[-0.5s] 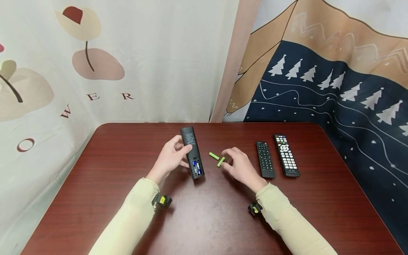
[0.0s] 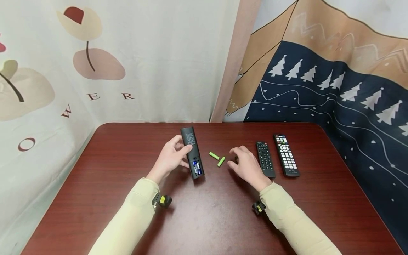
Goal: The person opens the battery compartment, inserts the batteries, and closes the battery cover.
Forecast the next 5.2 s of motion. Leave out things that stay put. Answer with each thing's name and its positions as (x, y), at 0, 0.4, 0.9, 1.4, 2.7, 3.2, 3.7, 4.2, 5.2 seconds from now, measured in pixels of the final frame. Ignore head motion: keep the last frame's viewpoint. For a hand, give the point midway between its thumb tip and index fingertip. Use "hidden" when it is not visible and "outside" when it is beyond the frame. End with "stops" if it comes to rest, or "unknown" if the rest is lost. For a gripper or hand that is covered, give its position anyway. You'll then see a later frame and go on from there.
black battery cover of the slim remote: (241, 161) (241, 161) (239, 160) (238, 160) (237, 160) (234, 160) (230, 161) (224, 161) (213, 164)
right hand: (224, 158) (229, 158) (232, 159) (233, 162) (232, 160) (228, 160) (223, 160) (216, 160) (204, 162)

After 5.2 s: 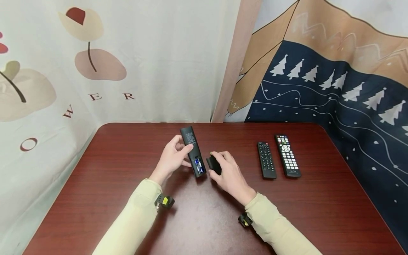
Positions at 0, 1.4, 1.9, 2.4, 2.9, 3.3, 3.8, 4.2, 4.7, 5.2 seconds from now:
black battery cover of the slim remote: (214, 164) (203, 166) stops
right hand: (205, 162) (196, 165) (195, 166) (195, 164) (194, 165) stops

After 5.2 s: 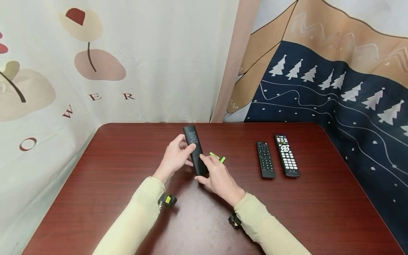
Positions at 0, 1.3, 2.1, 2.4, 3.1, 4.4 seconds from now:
slim black remote control: (196, 151) (196, 150) (193, 150) (190, 150) (183, 152) (168, 156)
left hand: (188, 144) (188, 143) (185, 143) (184, 143) (177, 146) (163, 149)
right hand: (192, 167) (192, 165) (189, 165) (191, 166) (199, 163) (225, 156)

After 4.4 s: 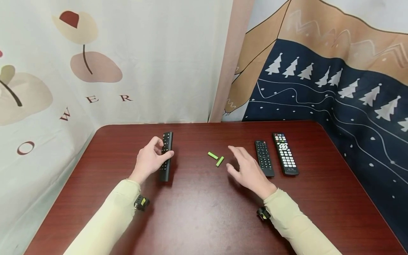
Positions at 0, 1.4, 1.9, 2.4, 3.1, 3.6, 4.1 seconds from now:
slim black remote control: (166, 157) (153, 161) (150, 161) stops
left hand: (161, 150) (148, 152) (147, 153) stops
right hand: (223, 155) (254, 152) (266, 152) (275, 150) (275, 152) (276, 155) (279, 152)

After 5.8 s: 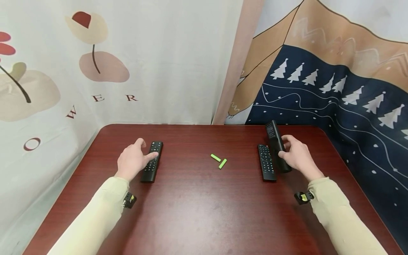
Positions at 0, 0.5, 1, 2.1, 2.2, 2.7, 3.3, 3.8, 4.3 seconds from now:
large black remote with white buttons: (278, 146) (266, 145) (249, 148) (224, 153) stops
black battery cover of the large remote: (284, 162) (270, 162) (253, 165) (224, 170) (222, 170) (216, 171) (216, 172) (216, 173) (215, 167)
left hand: (145, 151) (146, 150) (152, 151) (200, 160) (204, 163) (214, 169) (215, 173) (214, 174) (214, 168)
right hand: (276, 145) (264, 144) (249, 148) (222, 155) (221, 155) stops

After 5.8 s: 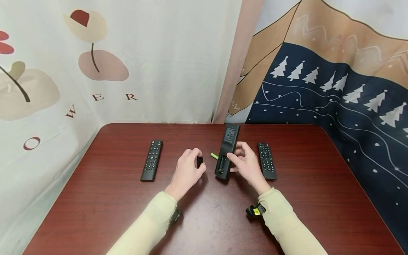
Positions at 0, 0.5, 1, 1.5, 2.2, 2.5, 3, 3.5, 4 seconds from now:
large black remote with white buttons: (228, 152) (231, 150) (233, 150) (236, 150) (238, 152) (240, 151) stops
black battery cover of the large remote: (200, 161) (196, 162) (195, 162) (195, 161) hidden hidden hidden (189, 165) (189, 165)
left hand: (196, 161) (191, 163) (191, 164) (189, 165) (191, 161) (197, 158) (205, 159) (212, 158) (213, 156)
right hand: (224, 150) (227, 149) (230, 149) (232, 148) (235, 150) (237, 149) stops

